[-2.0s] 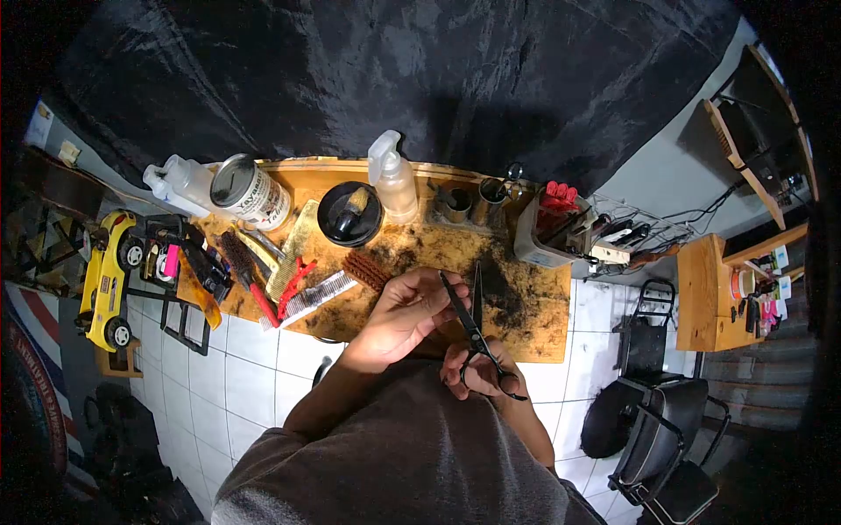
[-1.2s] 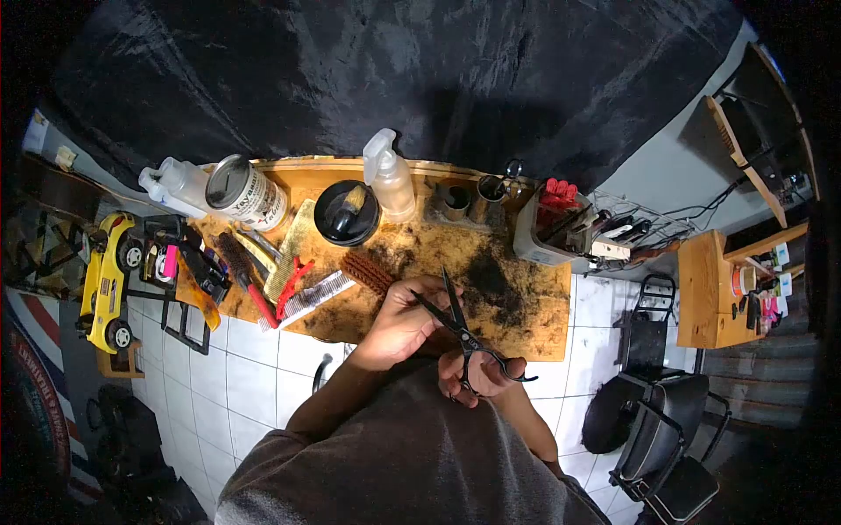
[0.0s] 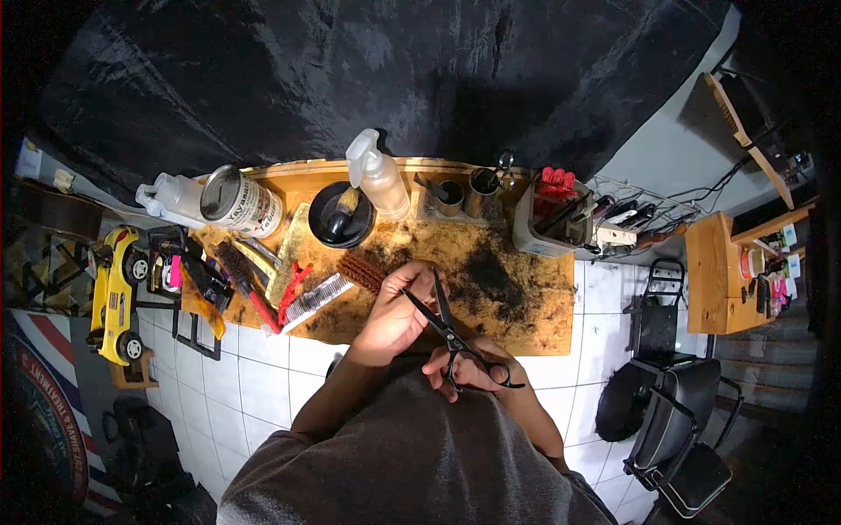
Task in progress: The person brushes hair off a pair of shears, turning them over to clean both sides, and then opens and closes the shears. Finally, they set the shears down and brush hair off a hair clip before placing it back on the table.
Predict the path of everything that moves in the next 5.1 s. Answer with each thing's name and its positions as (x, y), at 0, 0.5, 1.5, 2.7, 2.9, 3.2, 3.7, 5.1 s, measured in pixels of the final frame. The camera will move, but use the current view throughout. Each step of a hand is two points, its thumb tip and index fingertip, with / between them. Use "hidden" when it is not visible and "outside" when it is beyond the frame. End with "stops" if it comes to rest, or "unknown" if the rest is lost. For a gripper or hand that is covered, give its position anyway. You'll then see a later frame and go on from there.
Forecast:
black barber shears: (453, 340) (456, 341) (475, 325) (473, 322) (472, 323) (474, 322) (467, 292) (507, 316)
left hand: (418, 274)/(433, 274) (414, 261)/(436, 267) (428, 276)/(446, 273) (424, 273)/(437, 264) (425, 270)/(438, 261) (422, 268)/(435, 259) (365, 244)/(424, 225) (409, 243)/(475, 246)
right hand: (508, 372)/(427, 362) (510, 369)/(429, 362) (523, 361)/(446, 339) (519, 359)/(445, 335) (518, 359)/(446, 335) (519, 363)/(448, 347) (482, 325)/(486, 289) (539, 378)/(491, 344)

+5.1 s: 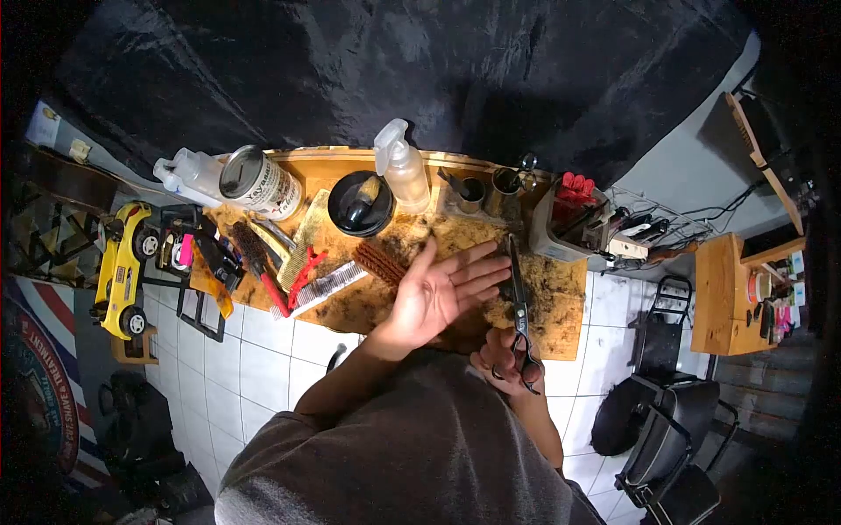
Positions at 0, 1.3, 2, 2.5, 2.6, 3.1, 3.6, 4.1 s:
black barber shears: (520, 315) (533, 321) (497, 324) stops
clump of dark hair: hidden (503, 248) (488, 276) (484, 267) (486, 273) (485, 269) (487, 275) (490, 263)
left hand: (429, 235)/(493, 244) (492, 256)/(498, 238) (498, 284)/(499, 275) (494, 272)/(492, 263) (496, 279)/(494, 270) (497, 277)/(494, 270) (497, 284)/(496, 274) (497, 273)/(492, 261)
right hand: (547, 378)/(502, 341) (501, 353)/(513, 319) (468, 363)/(483, 340) (465, 363)/(483, 340) (463, 364)/(482, 341) (463, 354)/(480, 338) (462, 358)/(482, 335) (464, 362)/(480, 337)

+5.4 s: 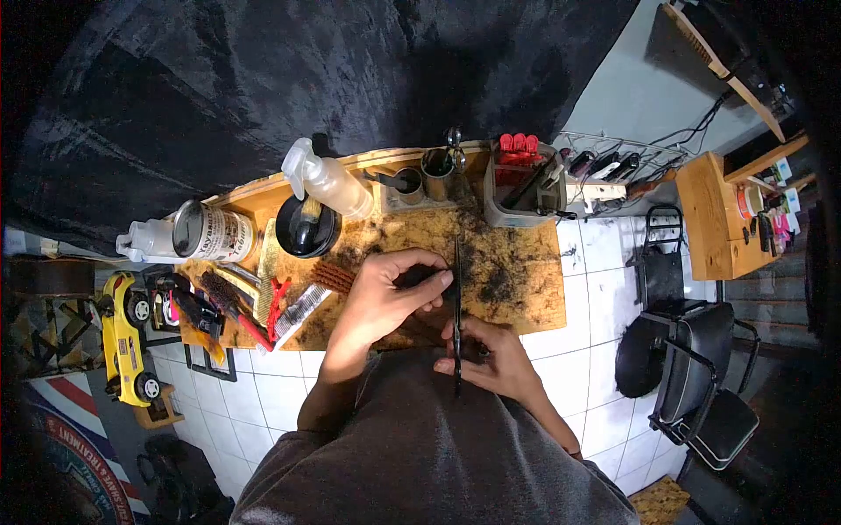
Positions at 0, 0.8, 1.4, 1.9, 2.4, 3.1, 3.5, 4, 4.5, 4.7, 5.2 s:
left hand: (447, 277)/(446, 273) (436, 275)/(437, 261) (434, 269)/(432, 264) (431, 257)/(428, 240) (455, 275)/(451, 266) (456, 272)/(453, 272) (449, 274)/(446, 264) (456, 276)/(454, 268) (437, 274)/(437, 259) (435, 277)/(433, 259) (423, 266)/(426, 250)

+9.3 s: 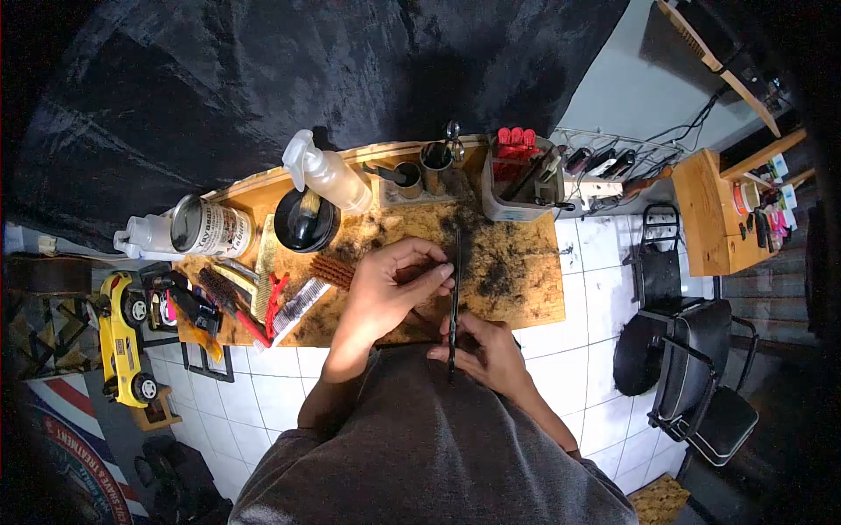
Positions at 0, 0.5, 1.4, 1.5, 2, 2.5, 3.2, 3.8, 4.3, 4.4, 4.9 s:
black barber shears: (455, 304) (449, 313) (454, 315) (457, 311) (460, 304) (454, 313) (472, 304) (481, 291) (492, 294) (497, 295) (511, 300)
clump of dark hair: (427, 269) (428, 258) (434, 266) (434, 272) (433, 256) (429, 267) (430, 259) (466, 220) (464, 239) (468, 240) (489, 250)
left hand: (444, 269)/(443, 260) (437, 258)/(437, 247) (449, 269)/(450, 255) (451, 277)/(451, 262) (442, 256)/(444, 244) (446, 271)/(440, 249) (438, 258)/(434, 240) (443, 269)/(469, 222) (460, 246)/(462, 230) (467, 248)/(470, 230) (482, 295)/(502, 249)
right hand: (432, 353)/(450, 332) (429, 358)/(444, 329) (431, 362)/(447, 329) (432, 359)/(450, 329) (435, 349)/(452, 327) (430, 360)/(448, 328) (452, 338)/(452, 330) (468, 320)/(467, 318) (473, 325)/(474, 323) (478, 326)/(477, 325) (491, 329)/(489, 323)

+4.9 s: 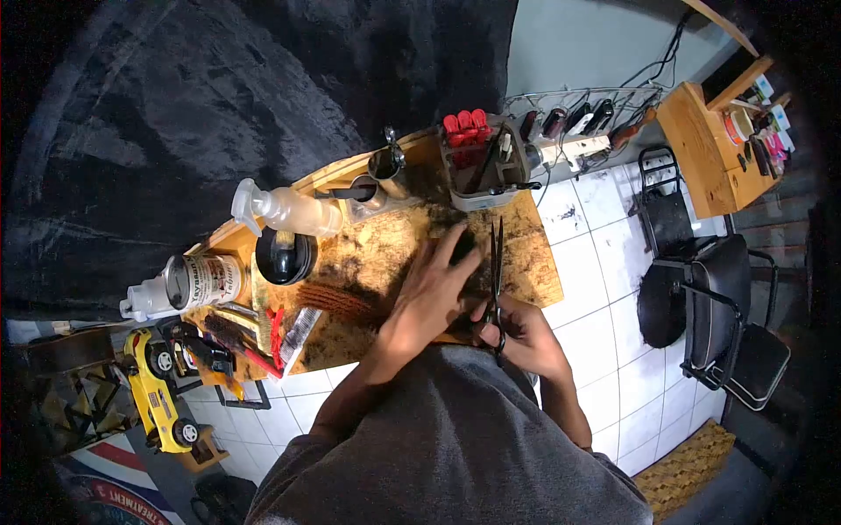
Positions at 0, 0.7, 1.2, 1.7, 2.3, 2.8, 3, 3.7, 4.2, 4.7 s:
black barber shears: (495, 294) (488, 290) (463, 311) (455, 311) (449, 318) (448, 308) (446, 310) (440, 325) (440, 318) (443, 313)
clump of dark hair: (464, 245) (445, 257) (415, 252) (428, 273) (425, 267) (418, 267) (410, 264) (409, 278) stops
left hand: (467, 293)/(477, 242) (437, 266)/(441, 241) (411, 259)/(409, 244) (426, 279)/(421, 274) (419, 276)/(418, 262) (414, 273)/(412, 259) (405, 270)/(404, 255) (407, 283)/(402, 273) (408, 285)/(403, 275) (413, 289)/(410, 279)
right hand: (477, 330)/(478, 321) (468, 329)/(472, 316) (447, 360)/(458, 325) (441, 364)/(457, 336) (439, 366)/(452, 335) (438, 358)/(453, 337) (437, 360)/(451, 338) (434, 379)/(442, 342) (435, 373)/(447, 344) (439, 367)/(449, 341)

